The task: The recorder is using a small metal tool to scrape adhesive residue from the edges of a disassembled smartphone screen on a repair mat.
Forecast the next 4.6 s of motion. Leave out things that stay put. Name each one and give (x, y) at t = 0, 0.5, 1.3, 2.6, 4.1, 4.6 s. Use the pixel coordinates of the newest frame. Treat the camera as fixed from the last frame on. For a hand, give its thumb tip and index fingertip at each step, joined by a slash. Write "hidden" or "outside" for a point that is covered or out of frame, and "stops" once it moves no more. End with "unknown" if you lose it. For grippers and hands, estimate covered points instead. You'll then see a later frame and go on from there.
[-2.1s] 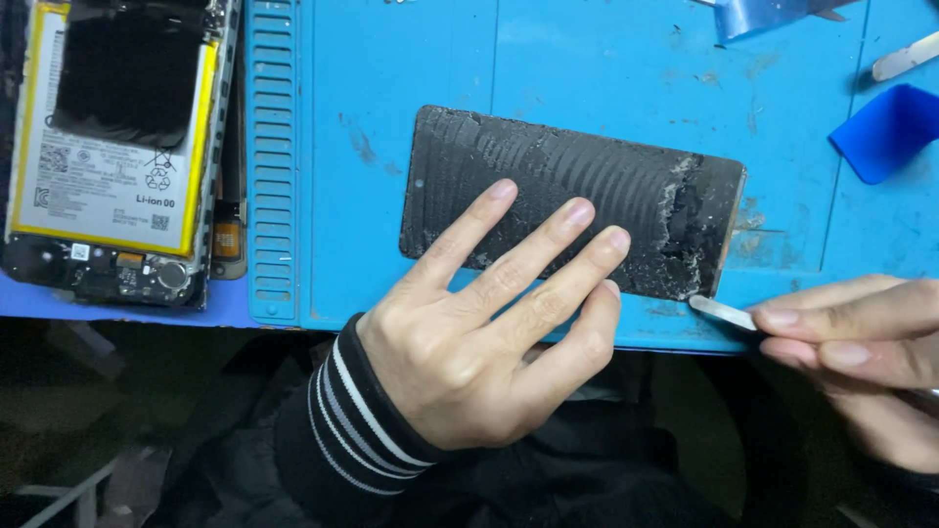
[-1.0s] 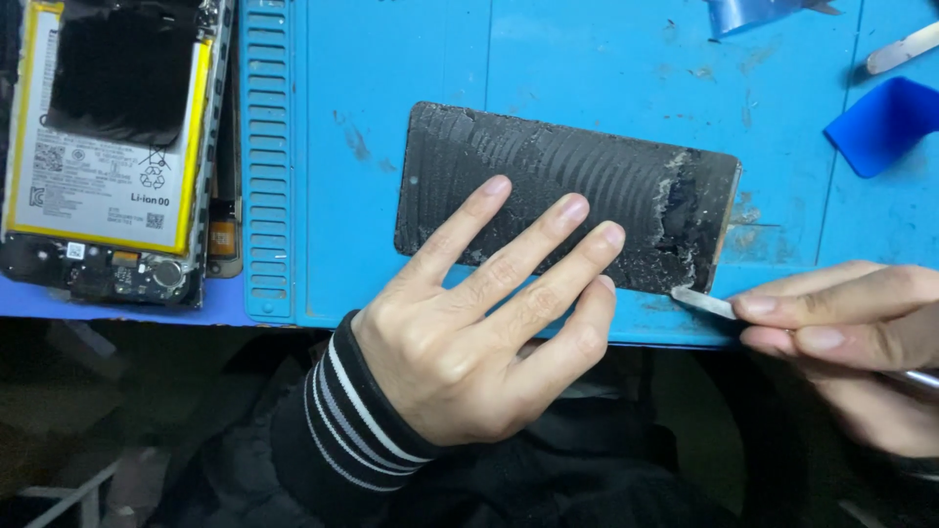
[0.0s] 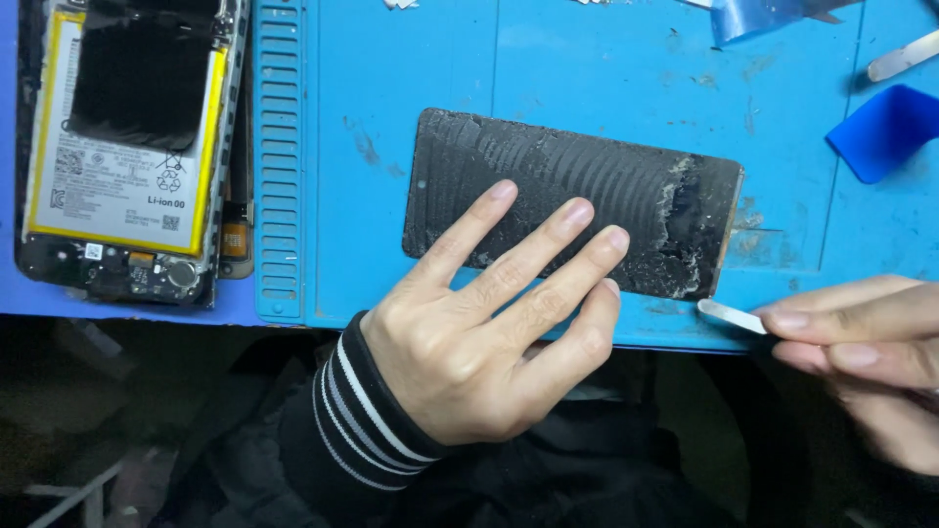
metal scalpel-style scraper: (751, 323) (717, 315) (722, 317) (728, 307) (720, 309) (723, 316)
right hand: (808, 359)/(850, 346) (765, 358)/(797, 348) (766, 357)/(807, 347) (775, 351)/(808, 350) (770, 352)/(794, 352) (767, 356)/(811, 351)

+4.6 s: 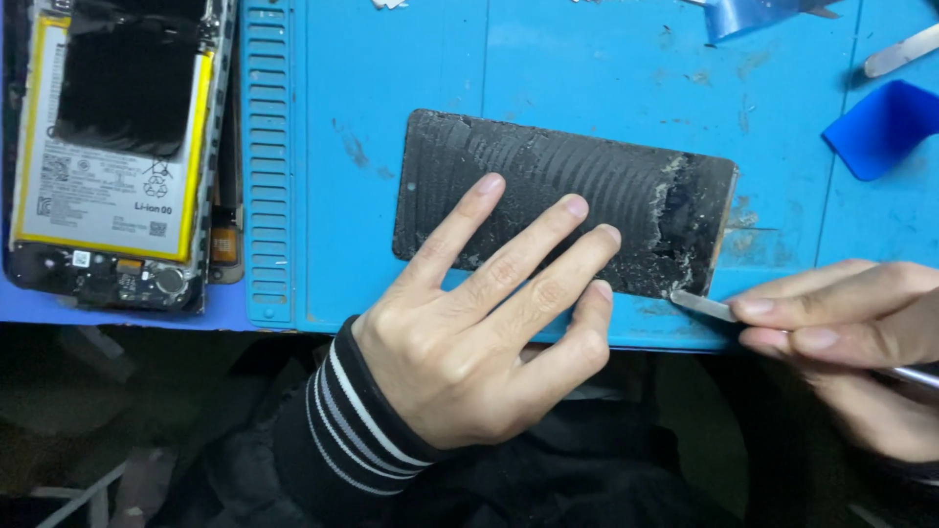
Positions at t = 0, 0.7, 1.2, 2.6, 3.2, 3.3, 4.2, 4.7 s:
metal scalpel-style scraper: (723, 311) (741, 318) (862, 336) (773, 347) (847, 306) (846, 302) (834, 259) (861, 302)
left hand: (586, 289)/(594, 296) (589, 294)/(597, 302) (603, 330)/(604, 334) (614, 374)/(602, 356) (628, 361)/(606, 351) (638, 330)/(618, 336) (618, 314)/(634, 333) (638, 340)/(655, 336)
right hand: (769, 351)/(813, 344) (786, 354)/(836, 338) (771, 338)/(801, 357) (776, 337)/(745, 288) (826, 350)/(798, 308) (845, 308)/(839, 275) (854, 271)/(891, 251) (869, 316)/(936, 306)

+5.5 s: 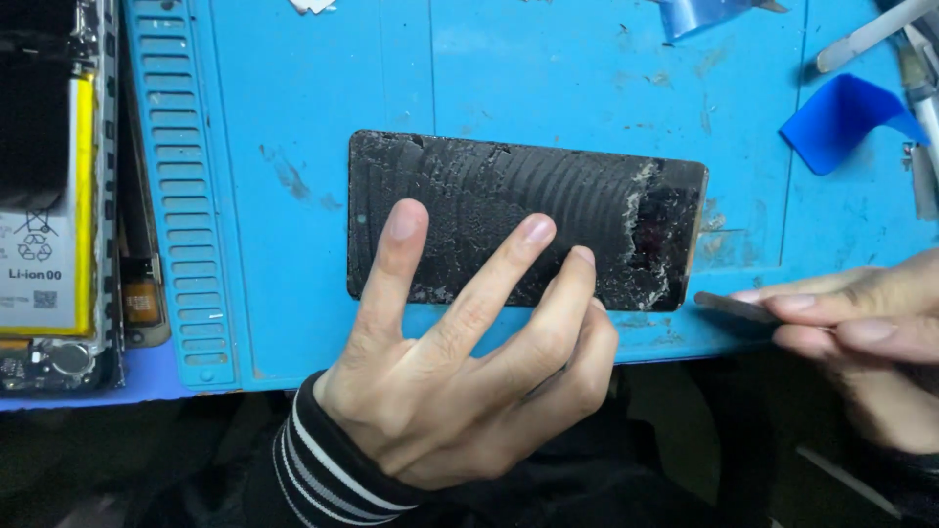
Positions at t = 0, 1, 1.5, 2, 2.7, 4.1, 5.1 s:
metal scalpel-style scraper: (756, 312) (727, 312) (716, 306) (724, 310) (712, 303) (694, 303) (717, 303)
left hand: (586, 306)/(592, 302) (567, 284)/(574, 291) (576, 287)/(579, 290) (576, 287)/(586, 286) (577, 293)/(573, 300) (572, 301)/(576, 310) (573, 303)/(575, 310)
right hand: (818, 333)/(798, 316) (823, 325)/(782, 321) (803, 320)/(750, 311) (810, 324)/(761, 317) (763, 339)/(801, 317) (737, 334)/(781, 318) (766, 329)/(804, 310)

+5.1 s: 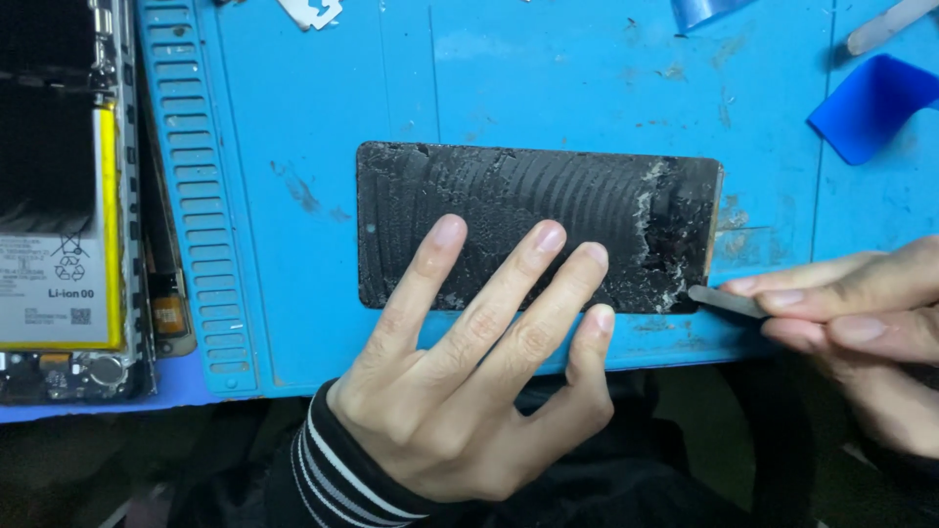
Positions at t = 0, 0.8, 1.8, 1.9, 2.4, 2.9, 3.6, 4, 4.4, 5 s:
metal scalpel-style scraper: (748, 307) (734, 306) (734, 299) (743, 302) (730, 299) (731, 297) (741, 298) (730, 298) (737, 298) (737, 299)
right hand: (802, 334)/(848, 319) (783, 341)/(831, 324) (785, 336)/(830, 314) (793, 339)/(836, 313) (774, 333)/(819, 315) (776, 333)/(819, 313) (790, 336)/(828, 317) (775, 337)/(826, 323) (782, 332)/(828, 315) (785, 336)/(831, 320)

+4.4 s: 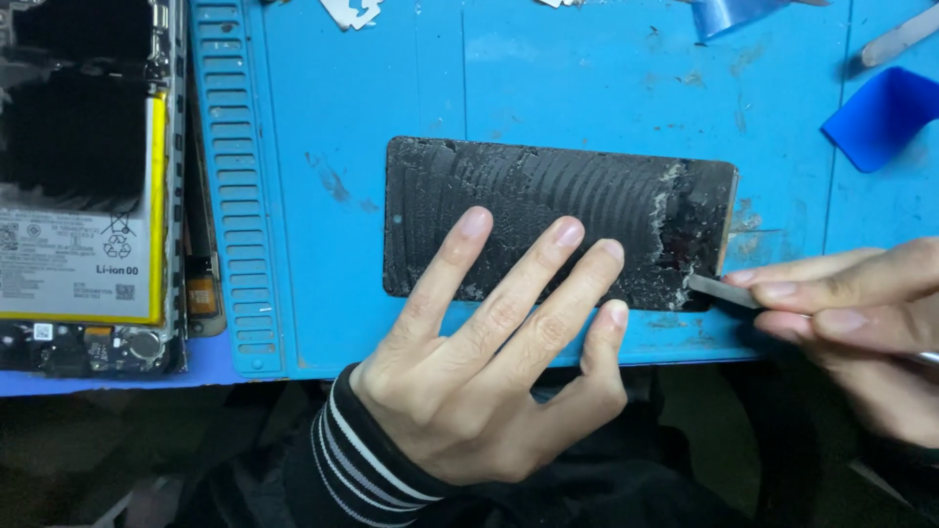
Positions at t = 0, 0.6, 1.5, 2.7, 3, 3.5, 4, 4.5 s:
right hand: (787, 332)/(831, 313) (790, 336)/(835, 317) (782, 332)/(827, 309) (799, 328)/(836, 302) (800, 325)/(826, 300) (800, 334)/(841, 310) (783, 328)/(818, 311) (777, 320)/(815, 296)

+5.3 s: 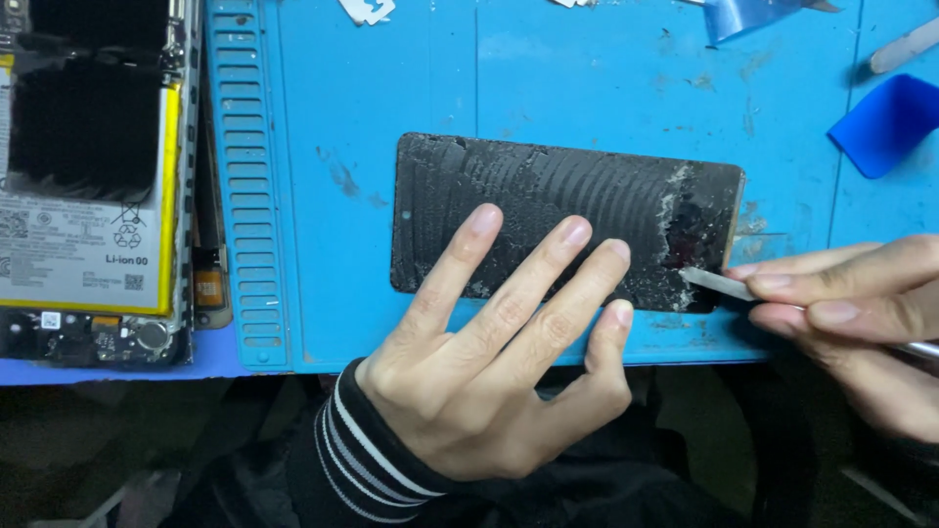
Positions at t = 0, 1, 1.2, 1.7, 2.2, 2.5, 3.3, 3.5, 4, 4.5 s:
metal scalpel-style scraper: (741, 290) (737, 285) (746, 287) (747, 290) (739, 289) (749, 288) (742, 288) (735, 279) (715, 274) (830, 255)
right hand: (784, 327)/(818, 297) (780, 323)/(813, 299) (785, 321)/(825, 293) (785, 329)/(828, 298) (773, 324)/(824, 297) (788, 322)/(831, 300) (784, 322)/(820, 297) (769, 317)/(810, 303) (748, 311)/(786, 296) (879, 276)/(864, 246)

